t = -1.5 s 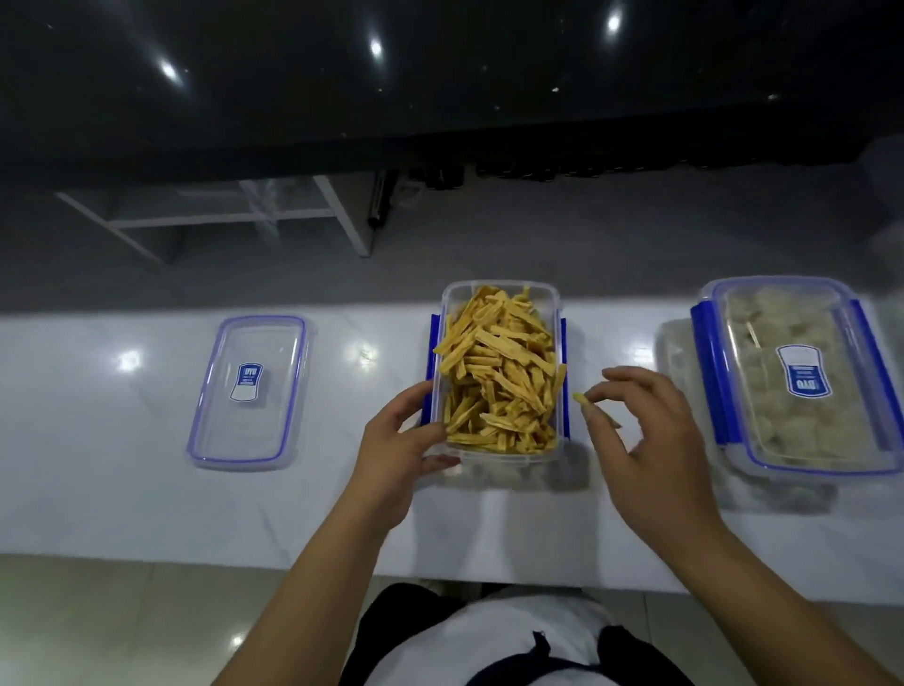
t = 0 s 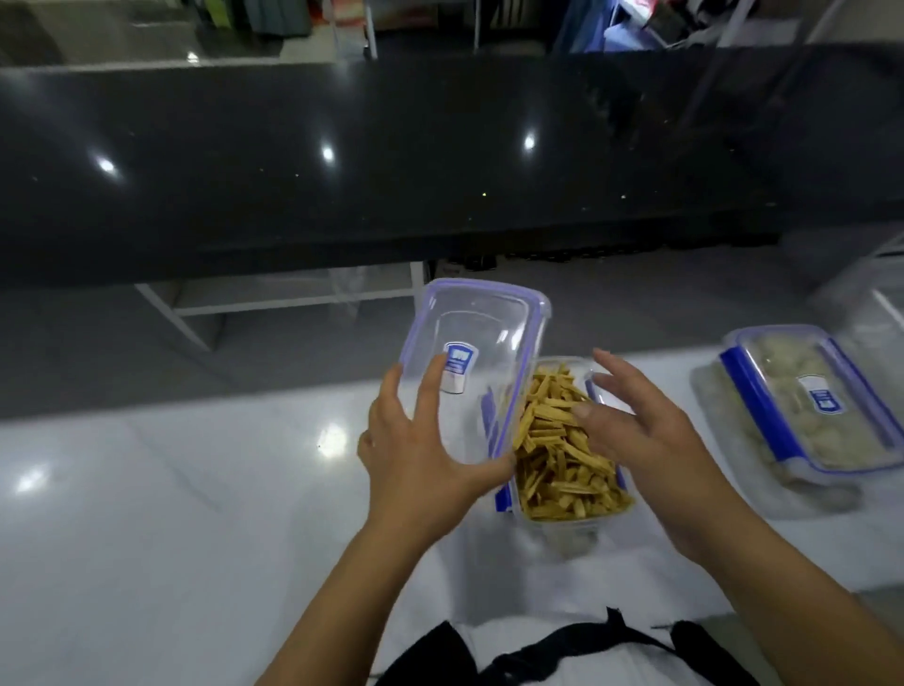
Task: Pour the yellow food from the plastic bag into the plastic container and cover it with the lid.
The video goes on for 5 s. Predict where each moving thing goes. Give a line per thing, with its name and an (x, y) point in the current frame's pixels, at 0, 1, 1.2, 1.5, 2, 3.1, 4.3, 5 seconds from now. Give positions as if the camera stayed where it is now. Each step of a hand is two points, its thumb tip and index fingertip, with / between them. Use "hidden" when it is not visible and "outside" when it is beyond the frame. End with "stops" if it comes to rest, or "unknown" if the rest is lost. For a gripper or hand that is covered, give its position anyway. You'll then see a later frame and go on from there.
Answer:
clear plastic lid with blue rim: (466, 371) (649, 413) (668, 442) (643, 486) (610, 469) (653, 470) (616, 465) (649, 483)
left hand: (522, 458)/(445, 352) (615, 484)/(626, 413) (536, 422)/(548, 389) (498, 463)/(491, 435) (524, 471)/(516, 443) (530, 470)/(517, 442) (528, 456)/(518, 431) (542, 460)/(516, 426)
right hand: (570, 399)/(595, 340) (603, 448)/(666, 327) (617, 473)/(678, 363) (592, 515)/(644, 411) (552, 501)/(606, 405) (601, 500)/(643, 402) (566, 499)/(601, 409) (594, 505)/(650, 419)

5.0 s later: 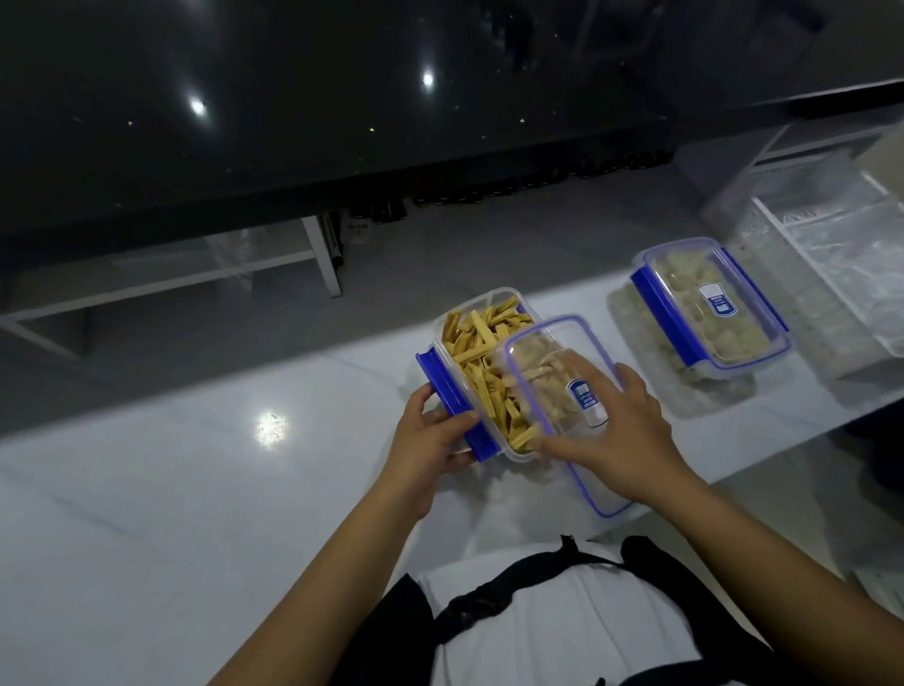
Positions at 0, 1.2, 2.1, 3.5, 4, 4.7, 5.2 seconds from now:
clear plastic lid with blue rim: (579, 410) (520, 349) (504, 373) (502, 387) stops
plastic container of yellow food sticks: (501, 375) (507, 372) (504, 378) (527, 388) (534, 389) stops
left hand: (478, 408)/(449, 379) (467, 418)/(457, 374) (455, 415)/(432, 378) (432, 410)/(404, 373) (465, 412)/(423, 374) (465, 410)/(433, 376) (493, 437)/(442, 385)
right hand: (532, 442)/(575, 348) (469, 380)/(513, 302) (470, 416)/(496, 334) (549, 376)/(543, 358) (547, 385)/(549, 366) (544, 381)/(550, 363) (561, 415)/(559, 379)

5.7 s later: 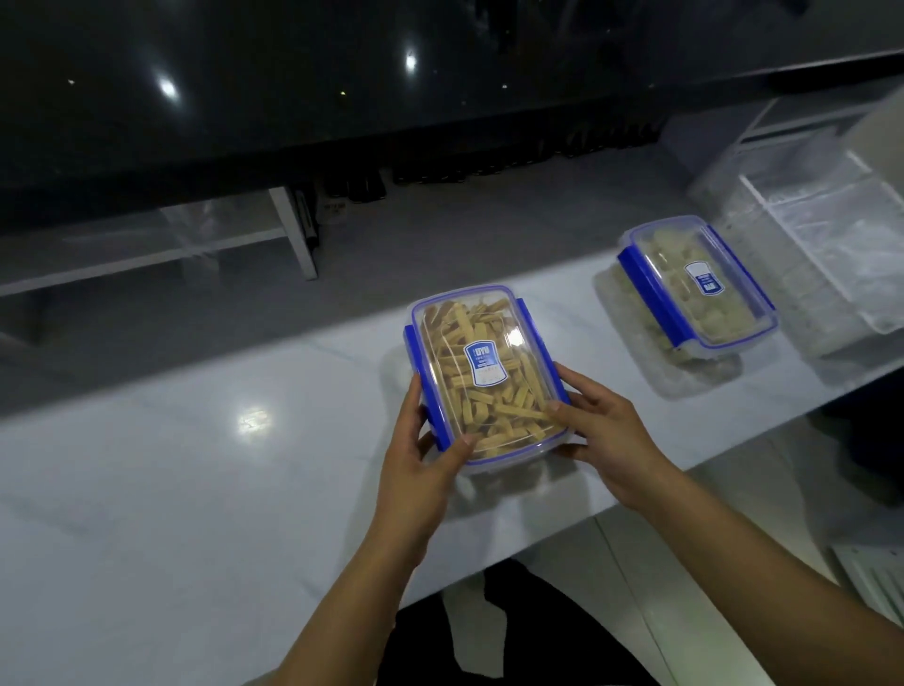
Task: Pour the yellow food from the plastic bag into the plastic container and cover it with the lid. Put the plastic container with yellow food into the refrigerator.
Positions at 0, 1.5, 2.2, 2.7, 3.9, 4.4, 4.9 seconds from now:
clear plastic lid with blue rim: (484, 372) outside outside outside outside outside outside
plastic container of yellow food sticks: (486, 382) outside outside outside outside outside outside
left hand: (474, 428)/(423, 371) outside outside outside outside outside outside
right hand: (548, 401)/(548, 368) outside outside outside outside outside outside

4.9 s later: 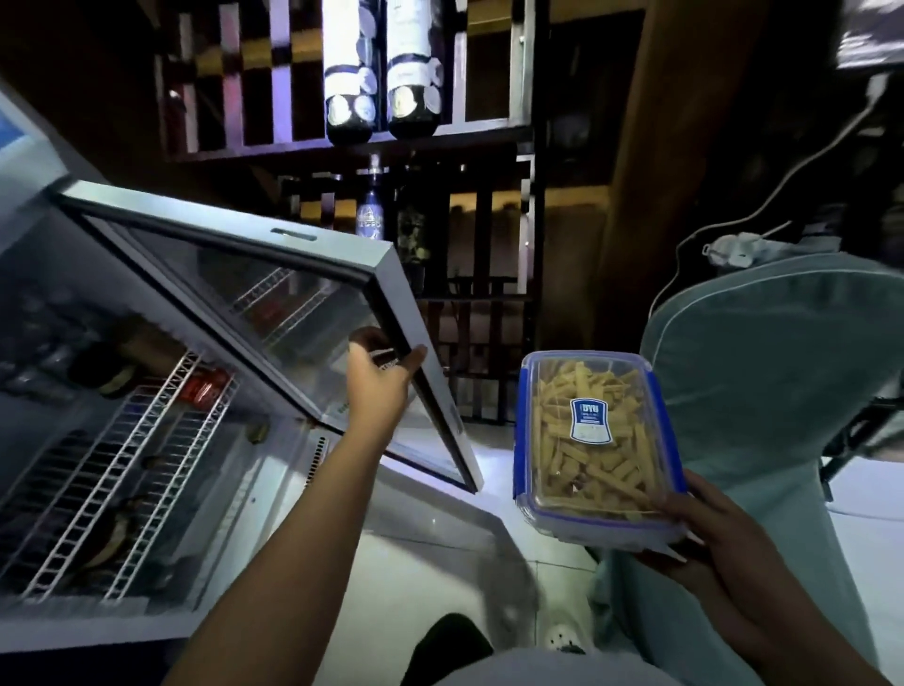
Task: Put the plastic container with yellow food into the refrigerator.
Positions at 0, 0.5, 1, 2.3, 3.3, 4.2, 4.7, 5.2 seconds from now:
clear plastic lid with blue rim: (592, 434) (584, 378) (599, 393) (234, 444) (99, 401) (79, 419) (68, 420) (70, 420)
plastic container of yellow food sticks: (593, 450) (584, 396) (598, 410) (243, 453) (110, 404) (90, 422) (79, 423) (80, 423)
glass refrigerator door: (297, 339) (316, 298) (315, 290) (317, 317) stops
left hand: (420, 351)/(390, 342) (458, 259)/(422, 267) (457, 245)/(425, 248) (213, 528)/(182, 494) (104, 434)/(76, 450) (103, 450)/(76, 452) (91, 454)/(62, 455) (138, 457)/(69, 460)
right hand: (652, 505)/(639, 465) (635, 459)/(627, 426) (640, 479)/(644, 445) (290, 461)/(298, 410) (154, 397)/(130, 369) (130, 413)/(113, 400) (137, 419)/(111, 406) (149, 428)/(117, 402)

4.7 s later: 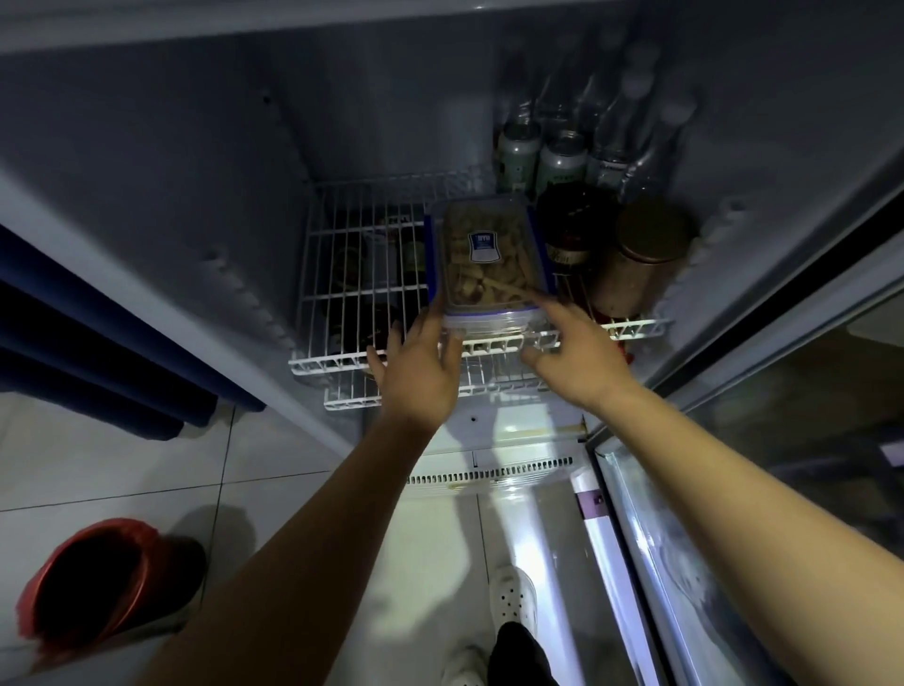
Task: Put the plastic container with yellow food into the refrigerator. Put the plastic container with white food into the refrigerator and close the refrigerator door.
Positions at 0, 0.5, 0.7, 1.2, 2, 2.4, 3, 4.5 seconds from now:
left hand: (454, 328)/(441, 290) (472, 377)/(438, 302) (468, 397)/(426, 322) outside unknown
right hand: (522, 348)/(527, 294) (516, 373)/(535, 299) (507, 405)/(526, 320) outside unknown

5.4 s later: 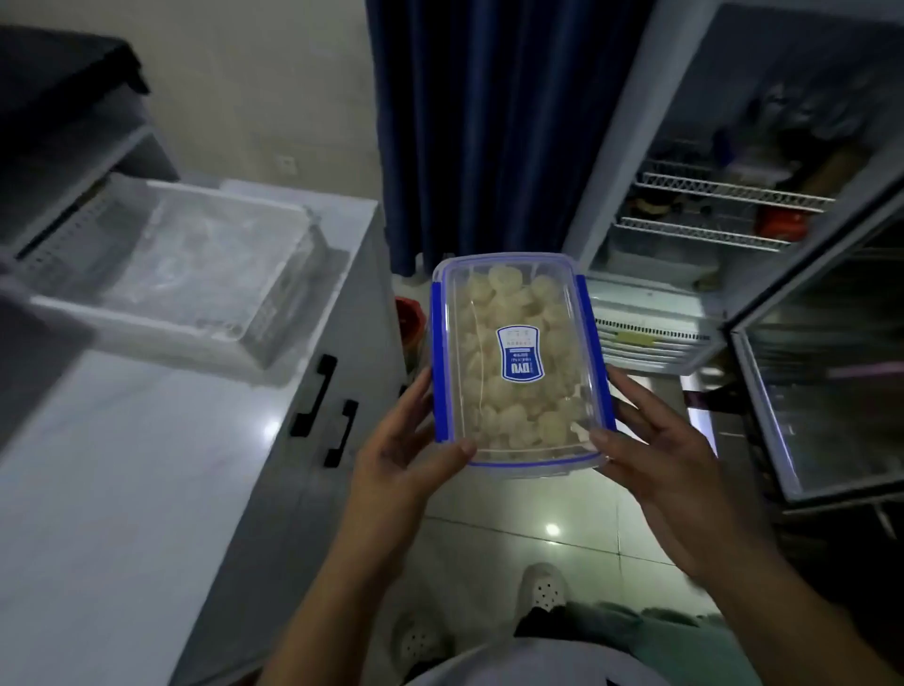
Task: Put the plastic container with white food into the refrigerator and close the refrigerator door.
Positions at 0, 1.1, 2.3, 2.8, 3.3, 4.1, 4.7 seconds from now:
lidded plastic container of white food: (520, 362) (794, 206) (720, 175) (717, 163) (706, 151) (691, 142) (692, 143)
left hand: (474, 441)/(434, 363) (758, 207)/(755, 182) (696, 191)/(692, 170) (704, 186)/(697, 154) (699, 187)/(708, 165) (688, 183)/(706, 148) (690, 191)/(705, 154)
right hand: (594, 439)/(599, 365) (847, 234)/(846, 223) (743, 204)/(757, 169) (731, 196)/(740, 164) (724, 179)/(730, 156) (741, 186)/(747, 165) (745, 190)/(748, 166)

